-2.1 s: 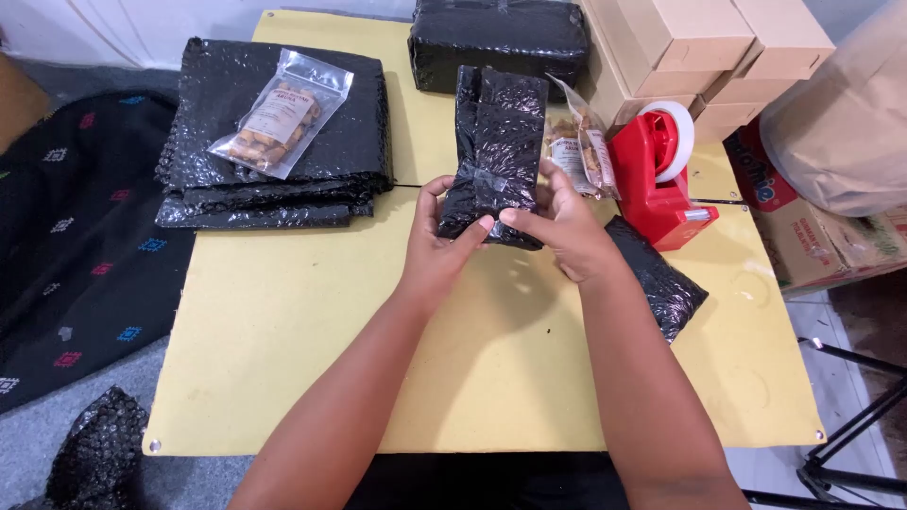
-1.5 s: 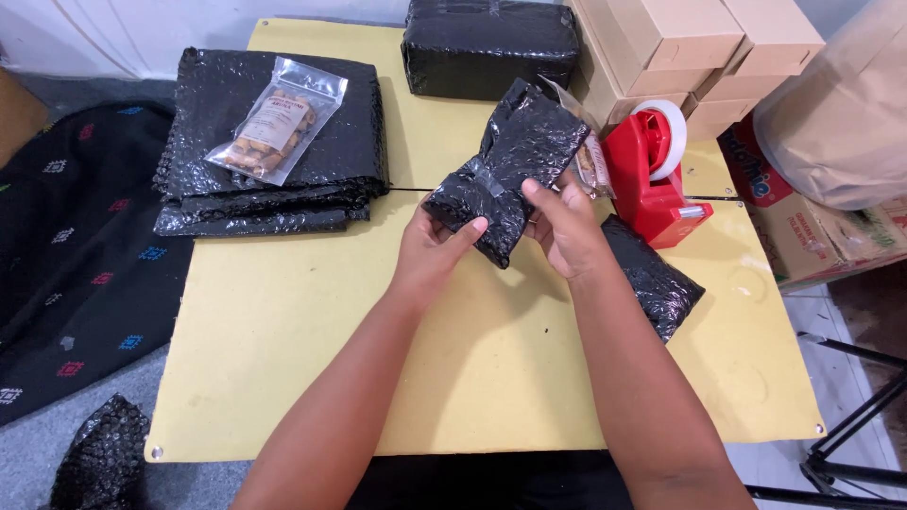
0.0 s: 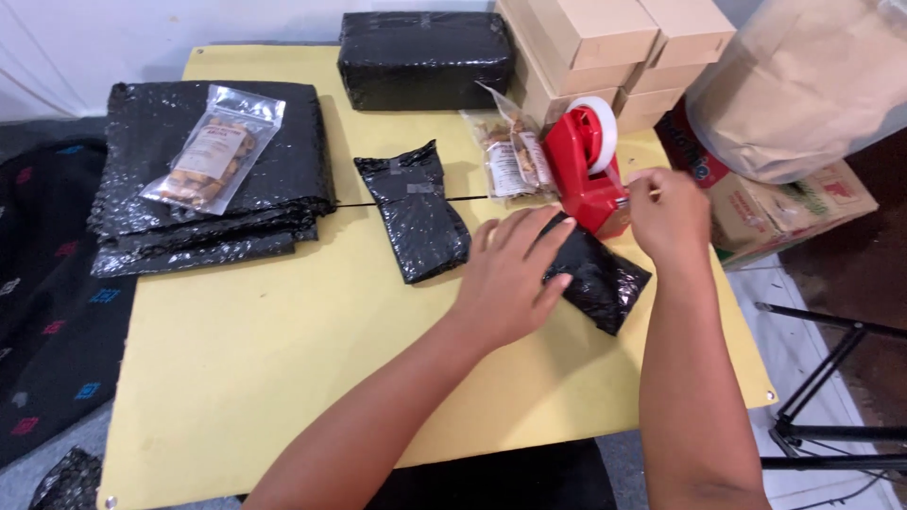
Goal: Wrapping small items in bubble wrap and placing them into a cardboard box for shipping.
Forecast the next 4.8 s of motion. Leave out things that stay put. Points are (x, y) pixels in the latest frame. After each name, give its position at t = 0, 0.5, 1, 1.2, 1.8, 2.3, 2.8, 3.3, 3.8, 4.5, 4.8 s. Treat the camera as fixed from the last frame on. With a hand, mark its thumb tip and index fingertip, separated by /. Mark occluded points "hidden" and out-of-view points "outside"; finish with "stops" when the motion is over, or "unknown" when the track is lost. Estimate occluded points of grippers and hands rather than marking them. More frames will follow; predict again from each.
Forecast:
left hand: (562, 278)/(570, 222) (621, 287)/(621, 233) (619, 286)/(616, 245) (618, 286)/(618, 244) (551, 234)/(552, 209) (436, 210)/(440, 197) (442, 227)/(453, 212) (443, 226)/(454, 209) (444, 218)/(455, 204) (454, 222)/(460, 206) (453, 224)/(457, 207)
right hand: (640, 179)/(632, 183) (628, 186)/(621, 186) (642, 217)/(640, 215) (633, 225)/(632, 222) (570, 225)/(550, 221) (473, 214)/(452, 182) (465, 212)/(461, 200) (469, 206)/(469, 209) (469, 200)/(469, 200) (463, 206)/(462, 209) (464, 206)/(464, 207)

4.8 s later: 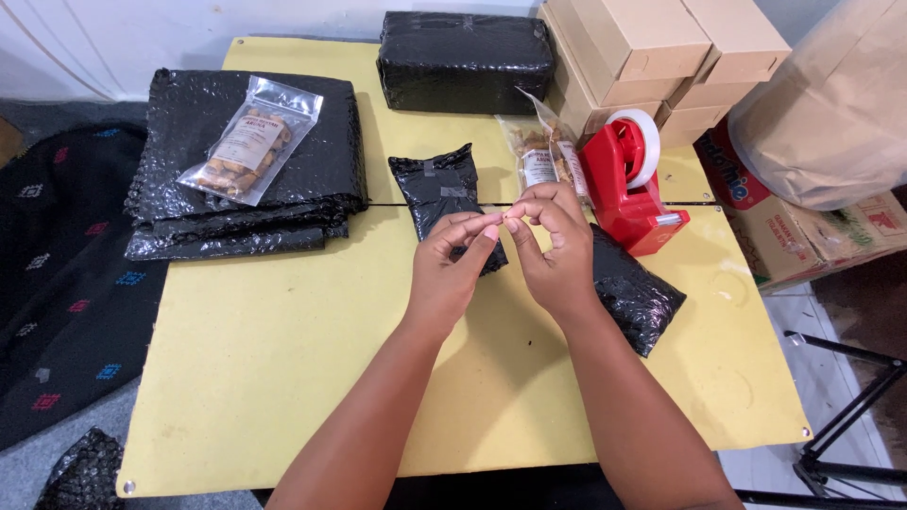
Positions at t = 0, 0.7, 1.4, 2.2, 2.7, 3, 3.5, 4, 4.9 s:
left hand: (495, 232)/(500, 214) (496, 234)/(499, 218) (487, 230)/(494, 217) (495, 231)/(492, 203) (473, 226)/(470, 201) (453, 292)/(462, 230) (433, 260)/(442, 218) (439, 269)/(449, 218) (441, 259)/(435, 211)
right hand: (510, 214)/(509, 215) (507, 218)/(510, 218) (518, 216)/(532, 207) (515, 219)/(515, 224) (502, 240)/(493, 222) (492, 277)/(481, 248) (478, 268)/(470, 244) (486, 256)/(484, 244) (475, 258)/(476, 243)

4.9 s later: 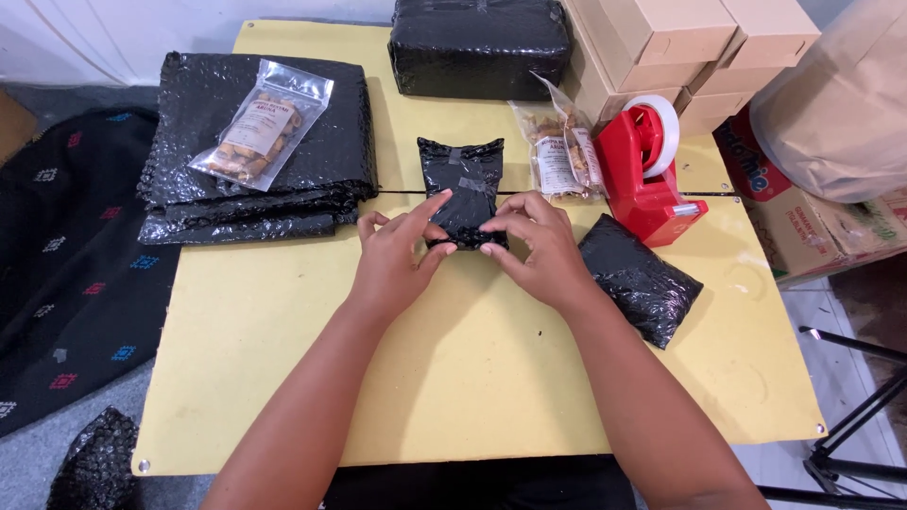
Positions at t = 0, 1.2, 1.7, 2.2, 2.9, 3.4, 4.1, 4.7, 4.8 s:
small black bubble-wrapped packet: (462, 194) (463, 193) (474, 170) (496, 156) (495, 176) (493, 191) (500, 199) (490, 219) (488, 222)
left hand: (451, 247)/(446, 198) (445, 241)/(414, 195) (448, 221)/(384, 172) (489, 209)/(414, 177) (483, 229)/(412, 155) (483, 236)/(427, 158) (487, 243)/(436, 162) (492, 252)/(462, 168) (495, 250)/(465, 169)
right hand: (485, 246)/(486, 231) (492, 234)/(498, 219) (498, 222)/(511, 211) (513, 211)/(525, 205) (515, 195)/(509, 189) (479, 168)/(474, 161) (474, 167)/(461, 166) (484, 168)/(470, 160) (479, 168)/(468, 161)

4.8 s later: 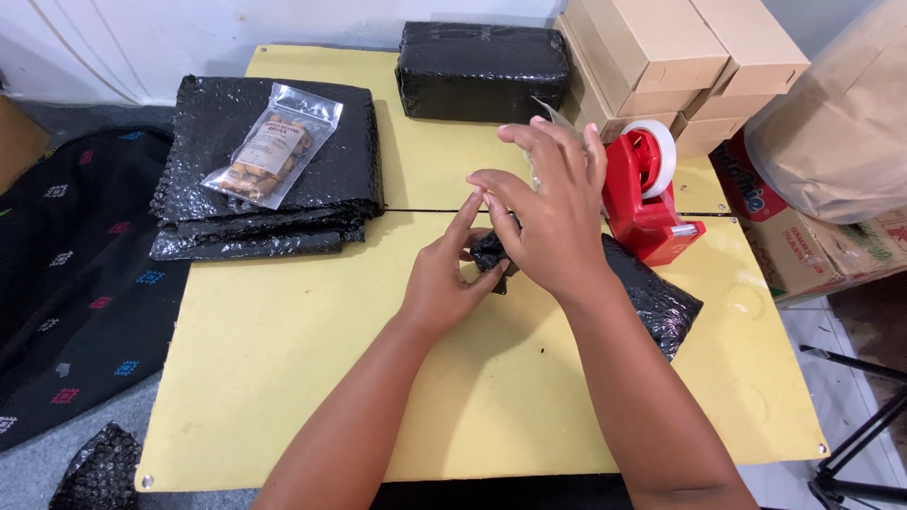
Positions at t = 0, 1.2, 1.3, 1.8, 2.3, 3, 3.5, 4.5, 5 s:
small black bubble-wrapped packet: (496, 241) (471, 181) (470, 182) (472, 182) (475, 181) (479, 184) (483, 184) (507, 176) (456, 211)
left hand: (502, 268)/(474, 190) (465, 225)/(439, 201) (464, 225)/(437, 203) (468, 226)/(441, 203) (467, 229)/(441, 204) (472, 230)/(445, 208) (475, 232)/(450, 213) (472, 231)/(443, 201) (433, 211)/(432, 212)
right hand: (489, 189)/(479, 183) (490, 246)/(489, 237) (486, 245)/(487, 242) (482, 246)/(486, 246) (477, 242)/(482, 240) (482, 234)/(487, 233) (487, 228)/(493, 233) (494, 221)/(517, 199) (474, 254)/(470, 207)

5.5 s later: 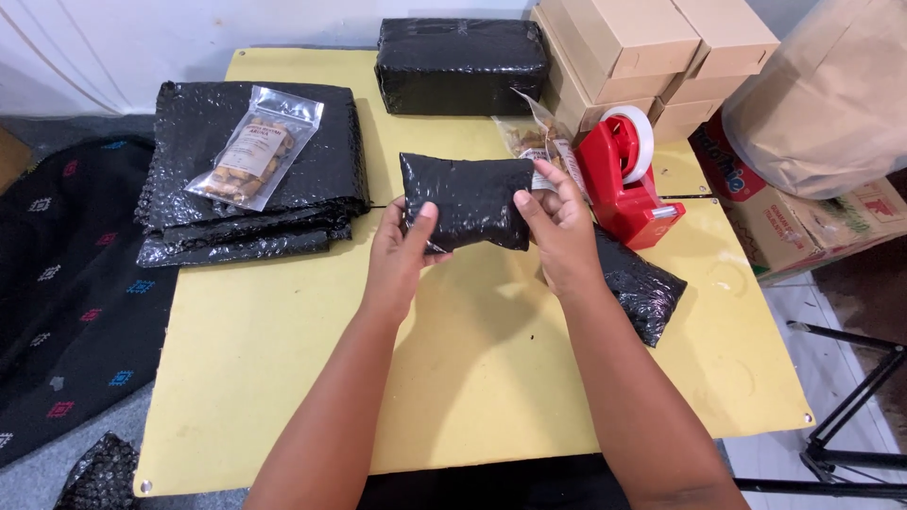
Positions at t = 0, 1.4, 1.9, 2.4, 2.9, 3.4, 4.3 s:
small black bubble-wrapped packet: (468, 203) (647, 275) (624, 272) stops
clear zip pouch of snacks: (256, 147) (256, 147) (256, 147) (256, 147) (249, 139) (229, 119) (259, 158)
black bubble wrap sheet: (255, 152) (255, 152) (255, 152) (255, 152) (250, 149) (387, 53) (464, 163)
left hand: (429, 209)/(425, 199) (604, 265)/(574, 223) (572, 258)/(553, 224) (267, 159)/(209, 128) (283, 190)/(216, 156) (225, 159)/(191, 142) (421, 247)/(410, 223)
right hand: (522, 194)/(541, 162) (669, 247)/(678, 247) (689, 246)/(717, 230) (429, 230)/(418, 218) (340, 179)/(353, 178) (489, 91)/(494, 88) (502, 226)/(498, 181)

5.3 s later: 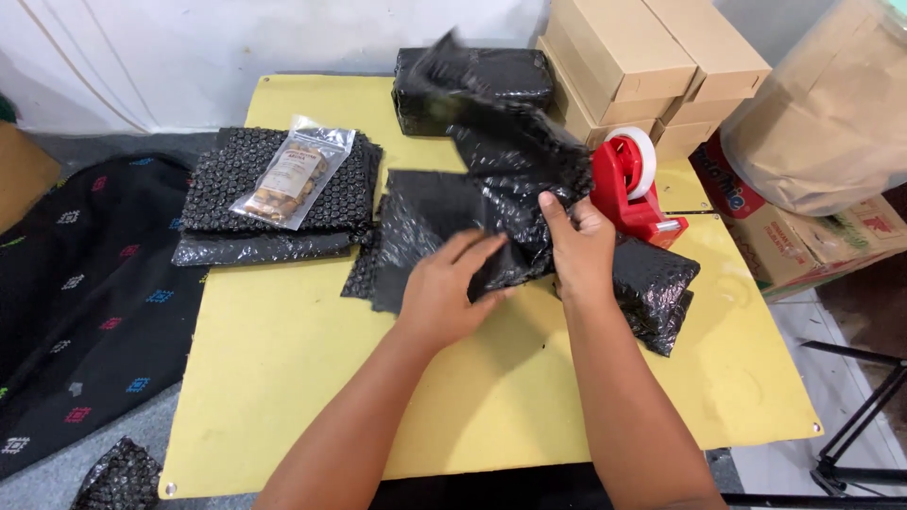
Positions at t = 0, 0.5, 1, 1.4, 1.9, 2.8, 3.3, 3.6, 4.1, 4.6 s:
black bubble wrap sheet: (479, 198) (494, 245) (455, 166) (413, 180) (418, 223) (427, 242) (429, 236) (418, 252) stops
left hand: (508, 297)/(505, 238) (428, 227)/(452, 231) (272, 190)/(261, 178) (340, 197)/(282, 182) (274, 229)/(215, 193) (342, 202)/(305, 179) (328, 189)/(297, 157) (415, 222)/(399, 186) (461, 274)/(432, 228) (460, 271)/(431, 227)
right hand: (551, 198)/(556, 223) (596, 169)/(587, 192) (641, 182)/(654, 185) (479, 248)/(491, 181) (531, 316)/(524, 271) (544, 217)/(559, 198) (562, 212)/(575, 190) (528, 214)/(526, 187) (463, 284)/(462, 237) (474, 259)/(468, 219)

